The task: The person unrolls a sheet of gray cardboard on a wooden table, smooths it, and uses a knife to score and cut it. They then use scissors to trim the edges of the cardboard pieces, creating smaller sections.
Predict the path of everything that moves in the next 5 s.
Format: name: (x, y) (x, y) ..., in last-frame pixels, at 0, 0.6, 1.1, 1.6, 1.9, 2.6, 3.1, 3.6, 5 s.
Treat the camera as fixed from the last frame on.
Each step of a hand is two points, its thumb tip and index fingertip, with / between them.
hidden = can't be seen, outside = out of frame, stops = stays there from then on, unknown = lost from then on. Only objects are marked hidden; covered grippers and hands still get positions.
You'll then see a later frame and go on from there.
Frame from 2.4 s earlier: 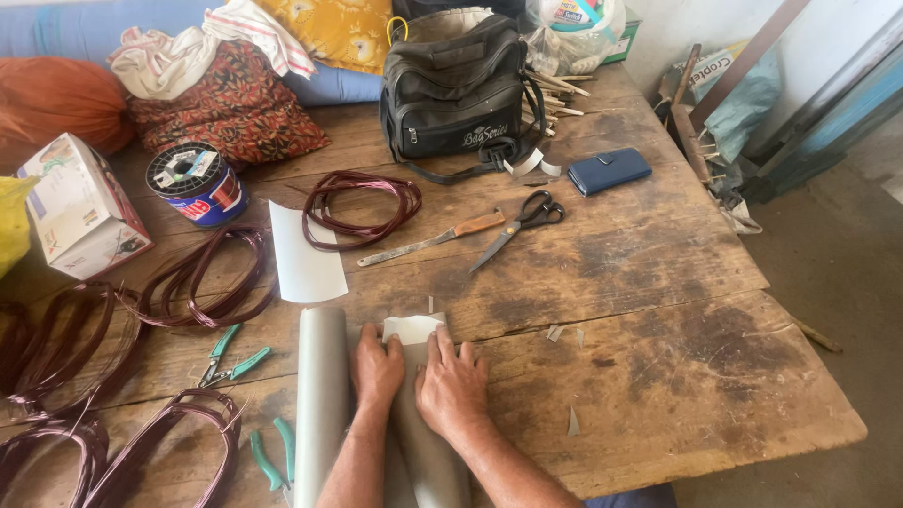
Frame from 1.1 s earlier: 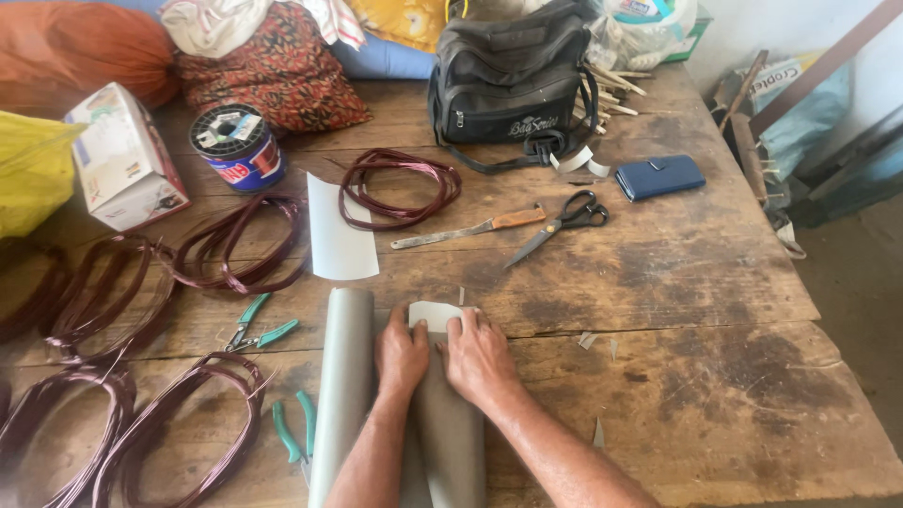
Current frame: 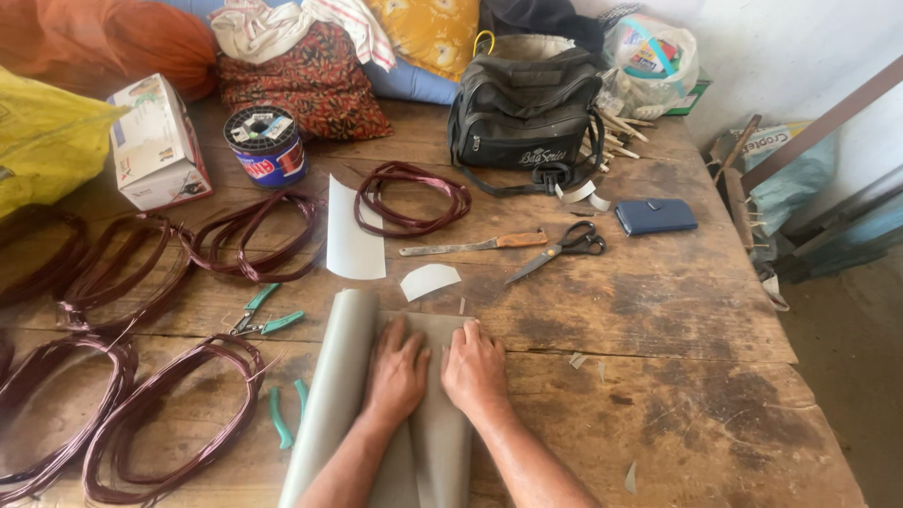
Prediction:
gray cardboard roll: (336, 402) (331, 408) (332, 408) (333, 408) (329, 406) (339, 393) (349, 389) (347, 386) (364, 386)
knife with wooden handle: (477, 246) (477, 246) (477, 246) (477, 246) (477, 246) (477, 246) (477, 246) (477, 246) (519, 244)
left hand: (426, 350)/(421, 330) (428, 366)/(425, 342) (426, 366)/(424, 341) (429, 358)/(433, 338) (432, 367)/(434, 338) (457, 379)/(434, 331) (474, 387)/(430, 318) (474, 384)/(431, 317) (464, 375)/(442, 335)
right hand: (445, 348)/(457, 339) (444, 351)/(457, 340) (443, 350)/(456, 341) (444, 350)/(454, 343) (442, 362)/(453, 351) outside/(445, 476) outside/(457, 463) outside/(452, 506) (499, 264)/(492, 250)

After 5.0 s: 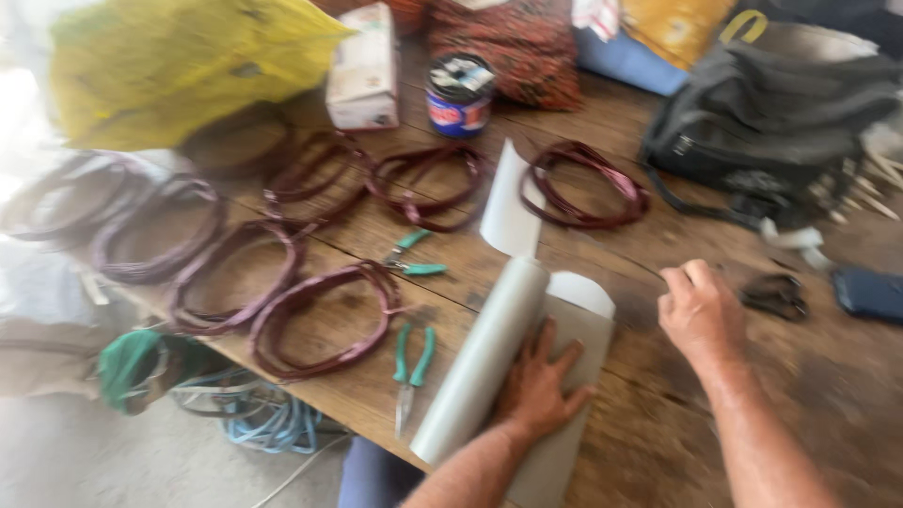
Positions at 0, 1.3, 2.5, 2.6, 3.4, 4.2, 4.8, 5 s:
gray cardboard roll: (487, 358) (484, 366) (484, 362) (483, 361) (455, 426) (502, 361) (597, 420) (576, 411)
knife with wooden handle: (705, 282) (696, 437) (680, 503) outside (735, 476) (783, 478) stops
left hand: (591, 392)/(579, 342) (581, 381)/(586, 350) (576, 379)/(584, 351) (575, 378)/(584, 351) outside/(536, 448) outside outside/(646, 452) (674, 506)/(638, 427)
right hand: (669, 295)/(668, 278) (609, 361)/(615, 357) (580, 489)/(571, 481) (576, 499)/(566, 494) (621, 479)/(610, 442) outside/(542, 491) outside outside

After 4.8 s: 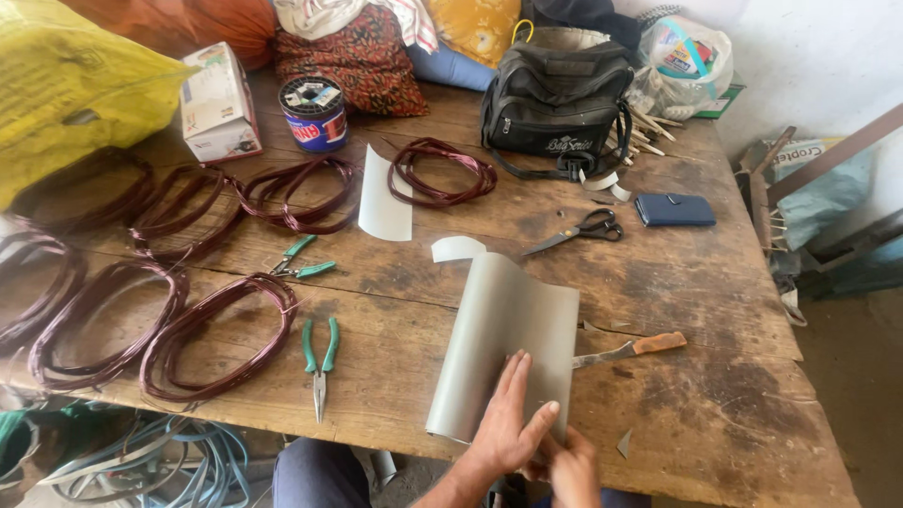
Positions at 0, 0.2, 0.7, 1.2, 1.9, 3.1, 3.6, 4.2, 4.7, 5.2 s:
gray cardboard roll: (487, 350) (470, 349) (353, 335) (365, 331) (353, 326) (357, 323) (357, 324) (374, 329) stops
left hand: (552, 407)/(521, 357) (546, 388)/(514, 341) (446, 356)/(436, 323) (454, 364)/(450, 334) (472, 389)/(466, 330) (469, 392)/(475, 352) (472, 390)/(479, 351) (453, 397)/(494, 376) (453, 393)/(493, 374) (470, 386)/(506, 340)
right hand: (546, 433)/(540, 434) (589, 450)/(584, 439) (564, 410)/(561, 416) (491, 394)/(509, 363) (487, 392)/(490, 358) (506, 427)/(495, 361) (505, 423)/(499, 362) (503, 394)/(525, 346) (500, 250)/(526, 235) (570, 372)/(553, 355)

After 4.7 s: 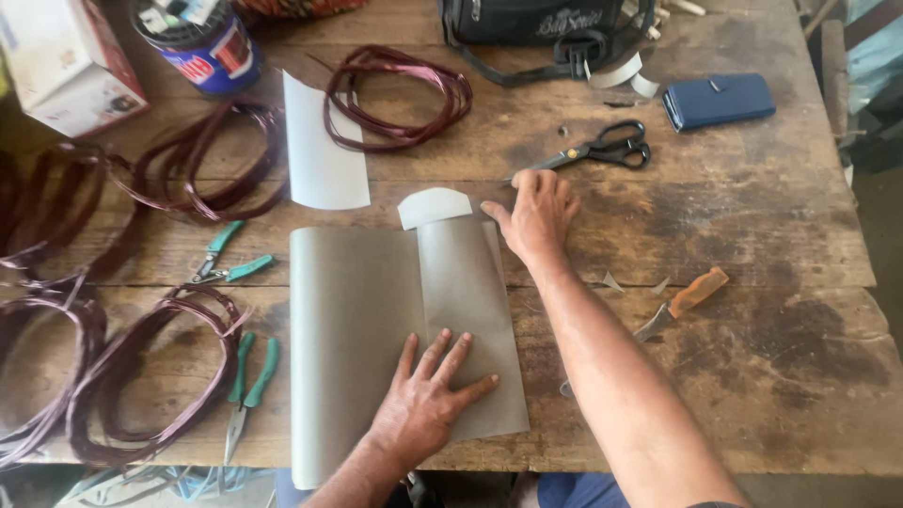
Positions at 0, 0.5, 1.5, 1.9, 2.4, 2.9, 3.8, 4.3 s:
knife with wooden handle: (657, 322) (657, 326) (609, 322) (613, 293) (640, 336) (627, 365) (644, 423) (644, 390)
left hand: (448, 407)/(493, 378) (468, 393)/(505, 331) (472, 345)/(513, 300) (454, 402)/(506, 297) (457, 402)/(513, 309) (454, 401)/(515, 330) (464, 387)/(488, 341) (465, 378)/(483, 358)
right hand: (485, 207)/(517, 182) (586, 359)/(564, 339) (536, 270)/(534, 264) (502, 274)/(502, 271) (522, 346)/(516, 337) (528, 395)/(515, 376) (553, 454)/(550, 459) (541, 397)/(536, 393)

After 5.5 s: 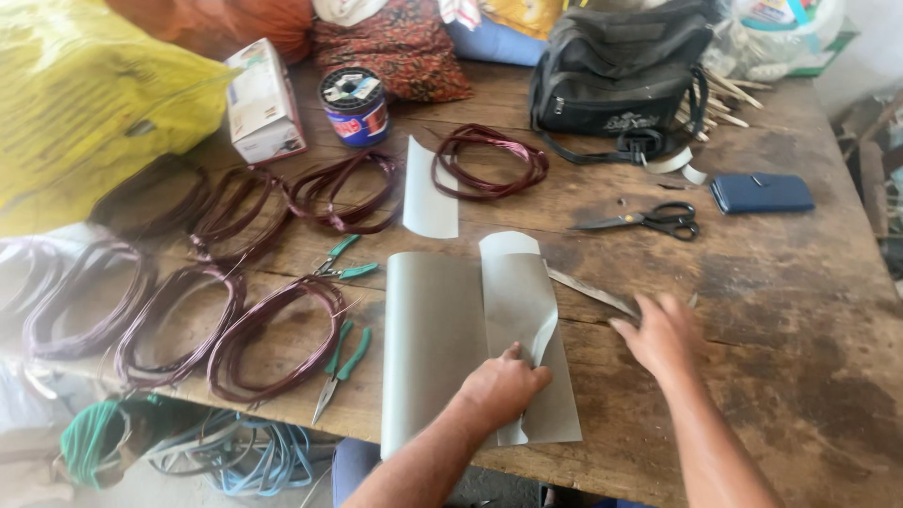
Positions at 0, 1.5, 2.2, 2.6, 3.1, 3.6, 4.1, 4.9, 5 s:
gray cardboard roll: (427, 350) (413, 347) (410, 368) (408, 367) (407, 367) (417, 370) (415, 366) (412, 309) (412, 309)
gray cardboard strip: hidden hidden hidden hidden hidden (522, 332) (516, 335) (434, 342) (354, 356)
knife with wooden handle: (621, 305) (610, 505) (613, 504) (611, 484) (574, 364) (560, 253) (620, 366) (635, 393) (637, 388)
left hand: (523, 389)/(533, 379) (512, 420)/(534, 396) (552, 408)/(551, 360) (553, 407)/(547, 361) (554, 407)/(547, 360) (556, 403)/(548, 357) (555, 407)/(536, 350) (423, 380)/(413, 354) (349, 401)/(347, 376)
right hand: (614, 323)/(637, 295) outside/(622, 501) outside/(622, 503) outside/(620, 488) (577, 379)/(582, 362) (569, 273)/(572, 266) (634, 399)/(639, 384) (638, 430)/(672, 397) (640, 428)/(672, 395)

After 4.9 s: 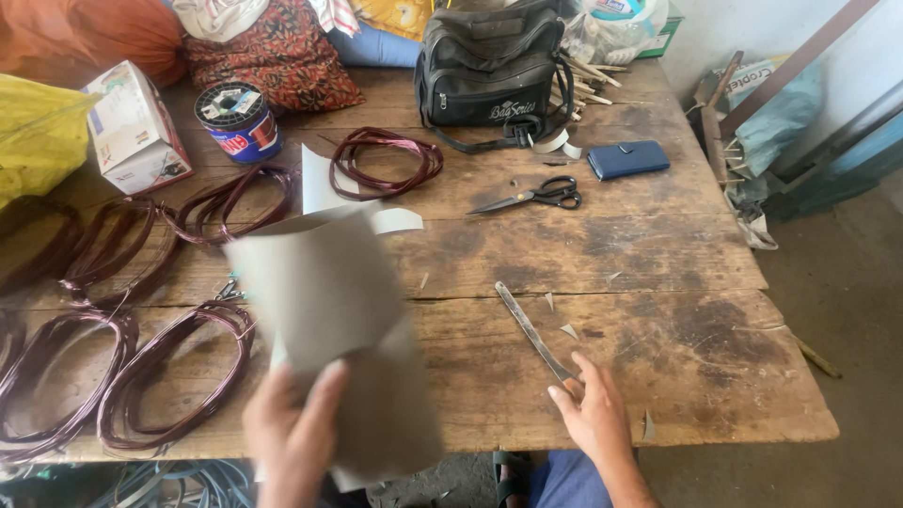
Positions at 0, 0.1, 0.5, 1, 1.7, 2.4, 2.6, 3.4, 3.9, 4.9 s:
gray cardboard roll: (289, 353) (289, 353) (289, 353) (395, 260) (469, 163) (443, 205) (447, 214) stops
gray cardboard strip: (339, 339) (258, 370) (315, 428) (366, 363) (455, 254) (371, 372) (365, 365) (360, 404) (408, 403) (421, 388)
small white paper template: (399, 220) (399, 220) (399, 220) (399, 220) (399, 220) (399, 220) (378, 224) (390, 289) (431, 389) (457, 379)
knife with wooden handle: (547, 356) (549, 351) (541, 323) (538, 315) (535, 316) (513, 302) stops
left hand: (331, 379)/(319, 355) (257, 417)/(253, 392) (308, 444)/(304, 425) (356, 361)/(340, 352) (445, 247)/(425, 247) (356, 383)/(315, 351) (356, 384)/(322, 353) (350, 394)/(336, 353) (398, 382)/(389, 327) (384, 475)/(390, 450)
right hand: (553, 388)/(577, 352) (555, 386)/(578, 350) (546, 361)/(560, 330) (525, 369)/(540, 347) (528, 365)/(538, 350) (408, 244)/(413, 230) (390, 230)/(388, 215) (388, 295)/(387, 289) (427, 384)/(424, 373) (456, 372)/(449, 376)

